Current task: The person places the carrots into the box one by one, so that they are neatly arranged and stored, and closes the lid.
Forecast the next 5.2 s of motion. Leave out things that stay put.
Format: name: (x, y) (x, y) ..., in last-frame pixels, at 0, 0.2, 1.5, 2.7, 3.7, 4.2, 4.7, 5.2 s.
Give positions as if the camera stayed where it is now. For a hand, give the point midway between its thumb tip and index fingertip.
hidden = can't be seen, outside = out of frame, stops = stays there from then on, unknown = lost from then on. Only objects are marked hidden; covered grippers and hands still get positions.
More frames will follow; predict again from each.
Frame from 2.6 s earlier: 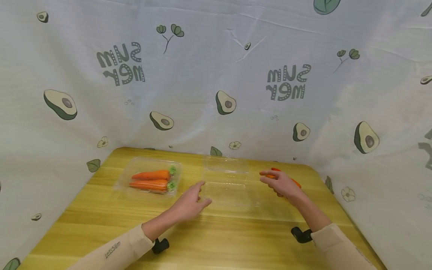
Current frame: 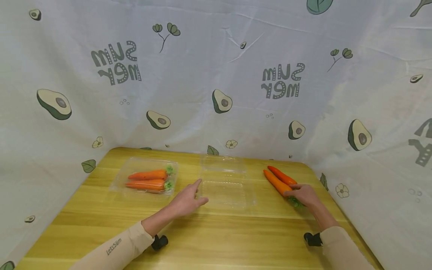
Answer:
light orange carrot: (279, 184) (278, 184) (272, 177) (229, 180) (223, 185) stops
right hand: (296, 191) (296, 191) (291, 184) (247, 182) (243, 185) (245, 179) (275, 170) (294, 173)

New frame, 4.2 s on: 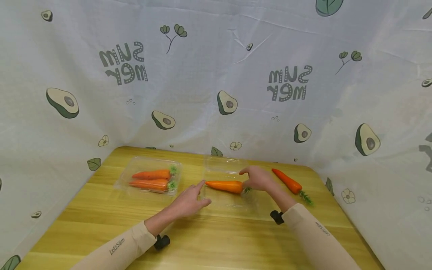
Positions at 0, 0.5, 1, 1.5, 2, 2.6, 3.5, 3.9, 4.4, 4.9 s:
dark orange carrot: (288, 181) (288, 181) (288, 181) (288, 181) (288, 181) (288, 182) (281, 170) (270, 168) (255, 171) (237, 181)
right hand: (249, 181) (279, 173) (299, 176) (305, 183) (307, 187) (307, 187) (300, 176) (291, 174) (275, 176) (257, 184)

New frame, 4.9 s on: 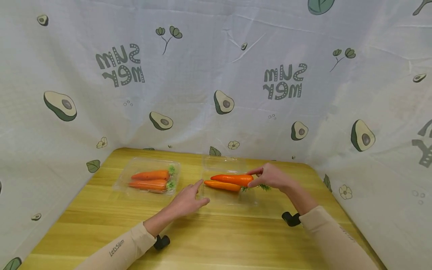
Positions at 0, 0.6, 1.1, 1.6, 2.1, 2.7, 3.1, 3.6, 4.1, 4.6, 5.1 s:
dark orange carrot: (234, 179) (224, 190) (225, 195) stops
left hand: (214, 190) (214, 191) (214, 191) (213, 191) (214, 180) (212, 168) (213, 170) (213, 166) (213, 157) (212, 155) (212, 162)
right hand: (255, 182) (244, 192) (247, 198) (246, 196) (257, 175) (258, 169) (254, 170) (255, 168) (258, 164) (261, 162) (263, 168)

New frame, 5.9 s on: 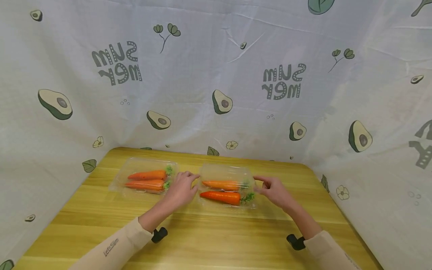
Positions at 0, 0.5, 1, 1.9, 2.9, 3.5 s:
left hand: (207, 181) (207, 187) (207, 199) (210, 202) (210, 199) (209, 198)
right hand: (261, 184) (261, 188) (263, 202) (260, 206) (259, 204) (258, 202)

